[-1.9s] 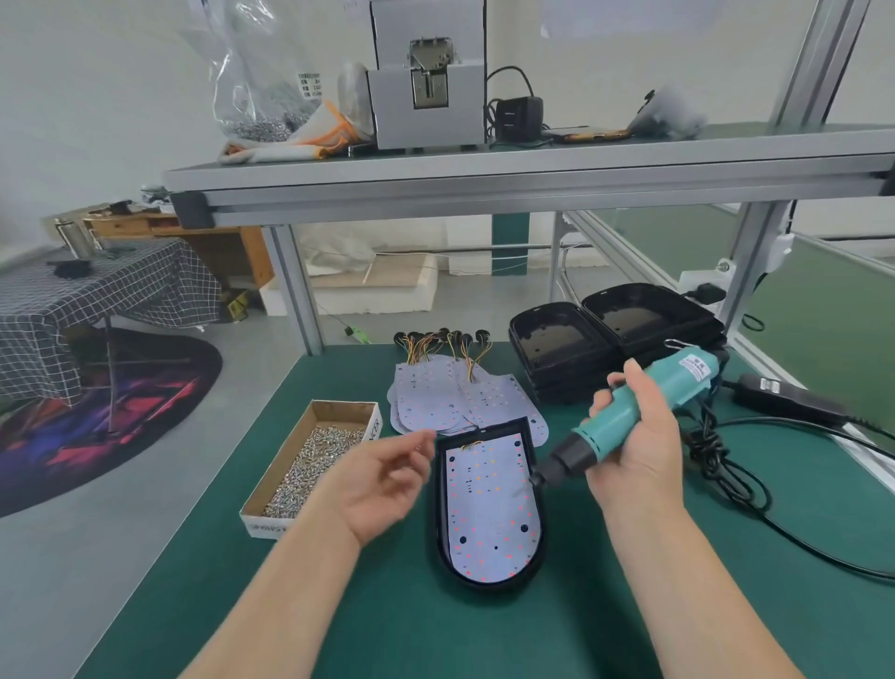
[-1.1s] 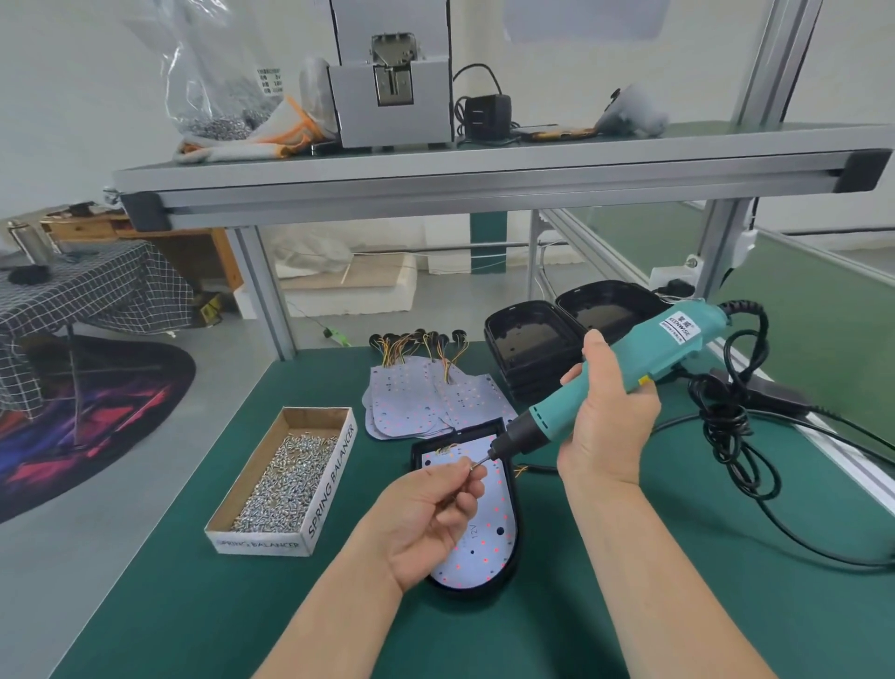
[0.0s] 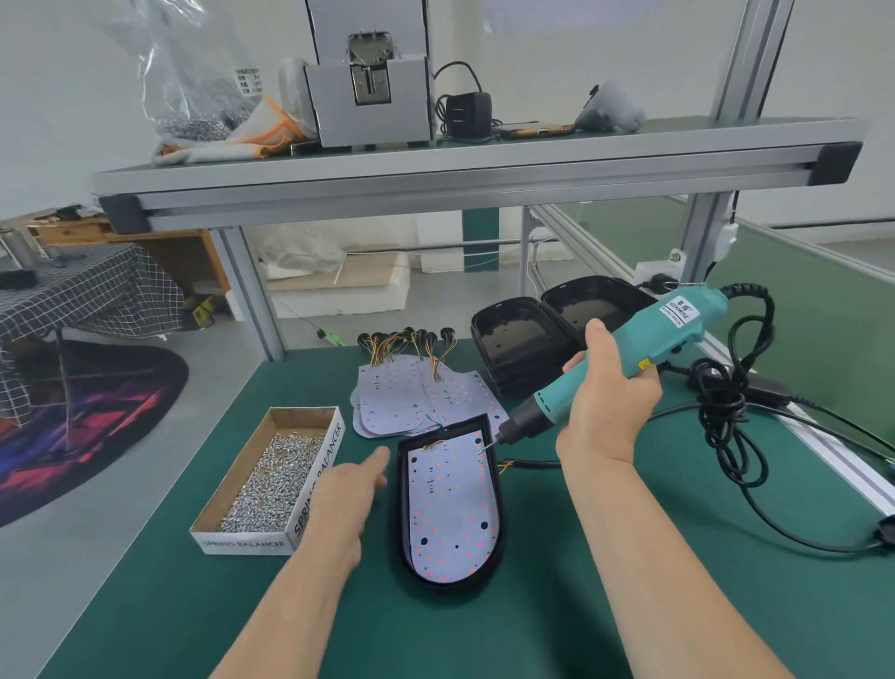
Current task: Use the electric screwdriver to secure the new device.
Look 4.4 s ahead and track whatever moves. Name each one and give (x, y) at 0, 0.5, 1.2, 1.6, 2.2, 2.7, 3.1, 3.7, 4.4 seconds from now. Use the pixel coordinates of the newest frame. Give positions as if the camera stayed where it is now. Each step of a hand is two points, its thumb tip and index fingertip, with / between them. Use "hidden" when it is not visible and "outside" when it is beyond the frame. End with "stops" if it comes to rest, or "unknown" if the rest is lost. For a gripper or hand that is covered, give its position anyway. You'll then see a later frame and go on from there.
teal electric screwdriver: (613, 360) (606, 338) (560, 354) (553, 351) (534, 349) (591, 345) stops
black housing with fitted LED board: (450, 504) (468, 506) (469, 507) (469, 506) (469, 507) (459, 499) (461, 507) stops
left hand: (383, 454)/(374, 487) (465, 468)/(438, 473) (464, 469)/(443, 475) (463, 468)/(443, 475) (468, 472)/(439, 474) (425, 427)/(397, 457) (438, 455)/(450, 452) (451, 444)/(459, 449) (458, 459)/(467, 451)
right hand: (591, 323)/(602, 343) (572, 311)/(583, 335) (531, 332)/(544, 355) (522, 333)/(538, 353) (505, 337)/(521, 356) (557, 315)/(569, 338) (560, 306)/(572, 330) stops

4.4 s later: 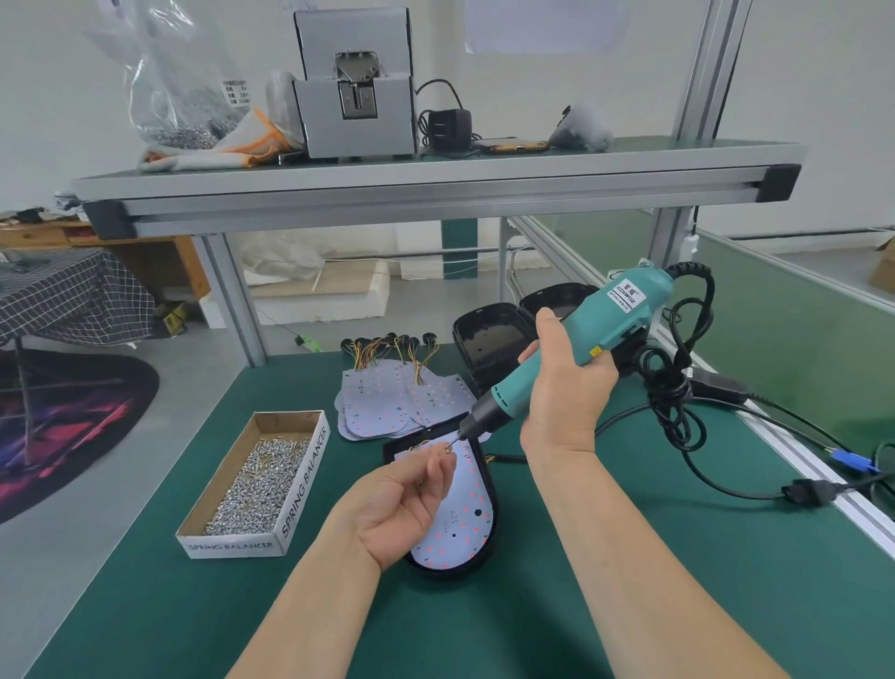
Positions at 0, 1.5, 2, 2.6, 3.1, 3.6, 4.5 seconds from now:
teal electric screwdriver: (566, 346) (564, 358) (527, 396) (515, 406) (505, 403) (568, 385) (562, 353)
left hand: (443, 456)/(452, 449) (386, 455)/(375, 504) (449, 491)/(415, 488) (449, 493)/(423, 486) (451, 494)/(418, 484) (371, 464)/(381, 471) (437, 453)/(449, 455)
right hand: (541, 310)/(551, 332) (533, 326)/(548, 347) (492, 376)/(506, 400) (478, 386)/(498, 409) (471, 393)/(490, 413) (543, 348)/(555, 370) (537, 316)/(549, 334)

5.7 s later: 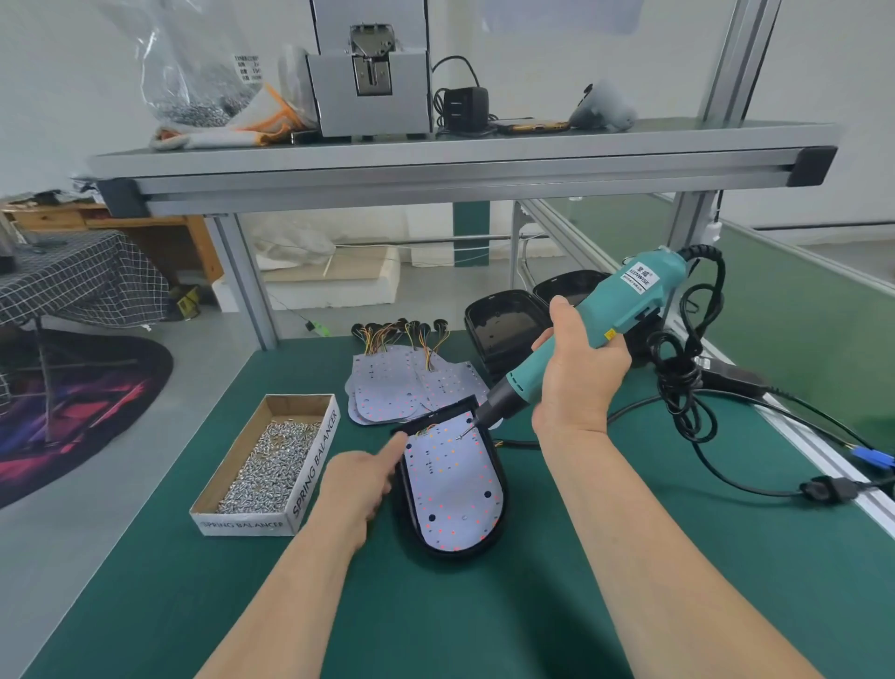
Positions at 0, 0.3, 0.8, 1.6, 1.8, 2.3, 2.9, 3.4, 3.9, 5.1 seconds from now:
teal electric screwdriver: (582, 333) (569, 328) (516, 344) (508, 348) (508, 350) (545, 358) (674, 468) (696, 500) stops
black housing with fitted LED board: (450, 476) (476, 482) (497, 511) (493, 515) (493, 514) (497, 510) (491, 499) (484, 496) (482, 493) (484, 479)
left hand: (406, 428)/(389, 471) (461, 474)/(447, 475) (479, 494)/(482, 484) (478, 502)/(482, 486) (479, 502)/(483, 486) (483, 496)/(485, 485) (481, 492)/(476, 485) (469, 488)/(452, 472) (466, 487)/(452, 469) (311, 409)/(331, 391)
right hand: (556, 299)/(568, 318) (540, 298)/(553, 319) (488, 320)/(503, 345) (476, 331)/(488, 349) (475, 329)/(490, 348) (514, 323)/(520, 347) (666, 426)/(711, 448) (608, 406)/(638, 405) (557, 453)/(550, 444) (526, 451)/(537, 471)

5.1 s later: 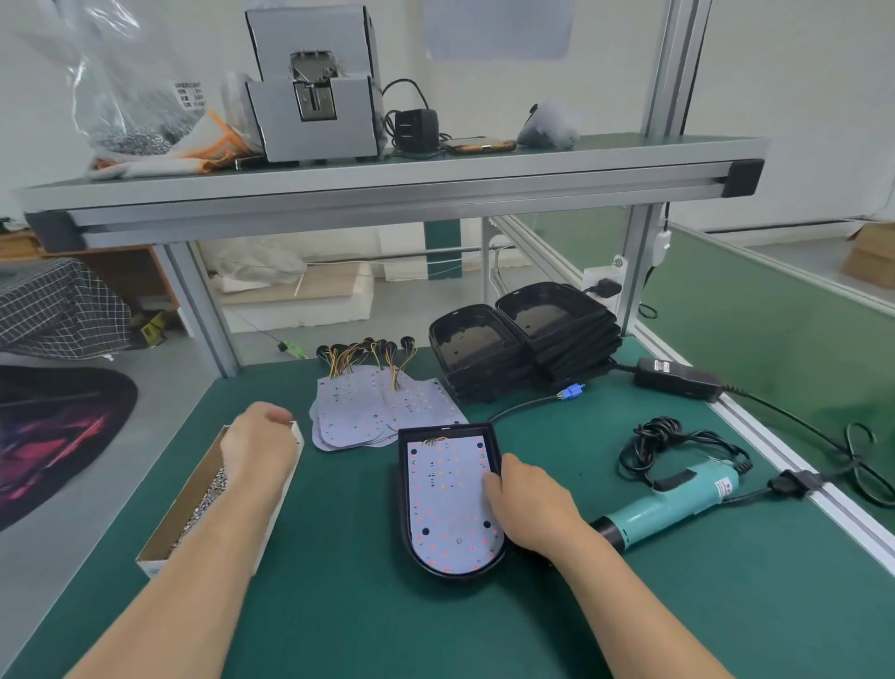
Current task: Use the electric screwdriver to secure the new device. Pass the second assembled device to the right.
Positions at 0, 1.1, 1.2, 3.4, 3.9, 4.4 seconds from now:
black housing with fitted LED board: (450, 500) (441, 521) (440, 517) hidden hidden outside
left hand: (271, 439)/(291, 419) (389, 464)/(413, 457) unknown
right hand: (492, 467)/(504, 487) (461, 470)/(466, 481) (462, 466)/(455, 438) unknown

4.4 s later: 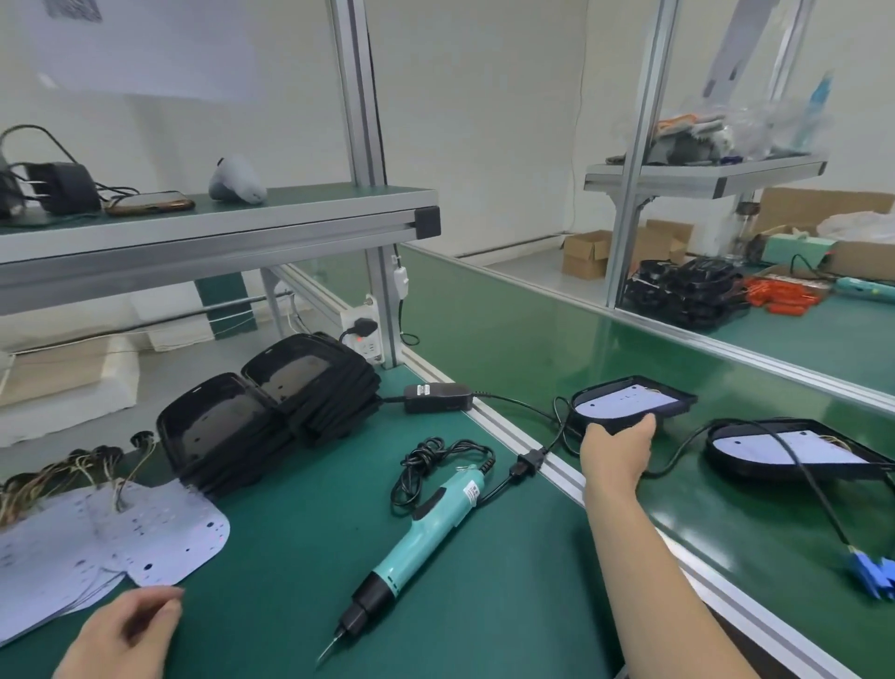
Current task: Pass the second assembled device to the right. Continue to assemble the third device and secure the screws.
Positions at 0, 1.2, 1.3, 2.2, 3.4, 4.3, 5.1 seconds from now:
white LED board with cable: hidden (38, 549) (42, 544) (0, 522) (127, 562) outside outside
black plastic housing shell: (217, 420) (217, 420) (217, 420) (217, 420) (217, 420) (217, 420) (195, 429)
left hand: (188, 621)/(192, 596) (155, 516)/(94, 541) (166, 502)/(91, 526) outside (93, 531)/(127, 513) outside outside
right hand: (594, 431)/(649, 417) outside/(233, 648) (245, 667)/(237, 638) outside/(230, 623) (164, 434)/(143, 453) (109, 512)/(132, 524) (248, 434)/(251, 426)

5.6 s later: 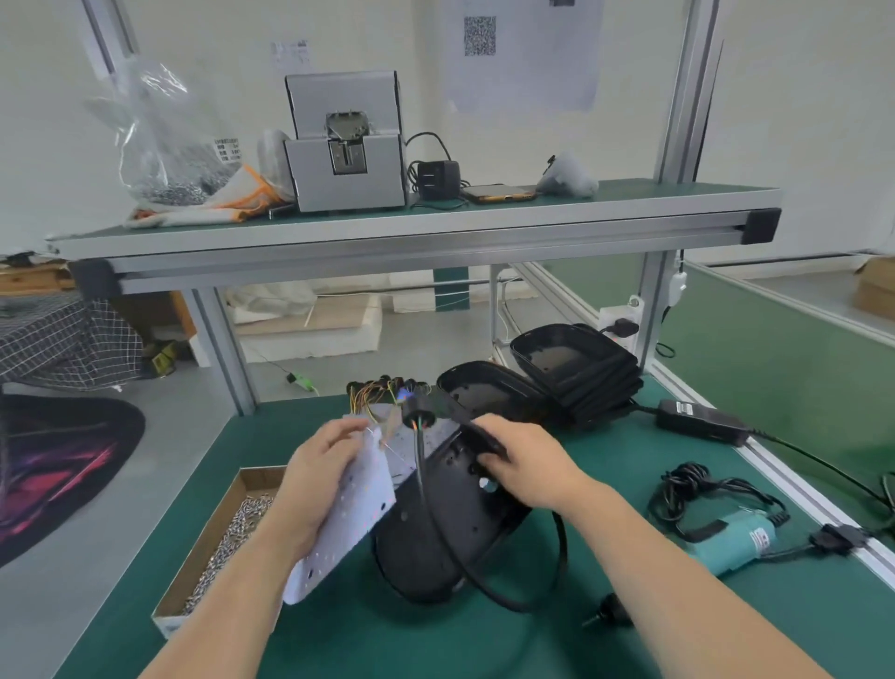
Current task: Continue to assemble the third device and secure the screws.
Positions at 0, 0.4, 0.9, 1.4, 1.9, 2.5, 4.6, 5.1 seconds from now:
white LED board with cable: (344, 515) (333, 613) (352, 584) (370, 582) (377, 579) (387, 568) (400, 567) (446, 552)
black plastic housing shell: (447, 515) (431, 544) (422, 493) (422, 484) (431, 474) (458, 465) (405, 448) (432, 428)
left hand: (360, 440)/(378, 428) (433, 469)/(427, 481) (383, 455)/(365, 481) (379, 444)/(373, 467) (390, 430)/(390, 447) (419, 414)/(425, 435) (355, 462)/(360, 467) (400, 429)/(396, 421)
right hand: (483, 456)/(472, 431) (463, 470)/(450, 452) (514, 416)/(488, 399) (521, 406)/(499, 406) (499, 402)/(481, 404) (531, 385)/(508, 359) (483, 413)/(476, 420) (438, 398)/(451, 389)

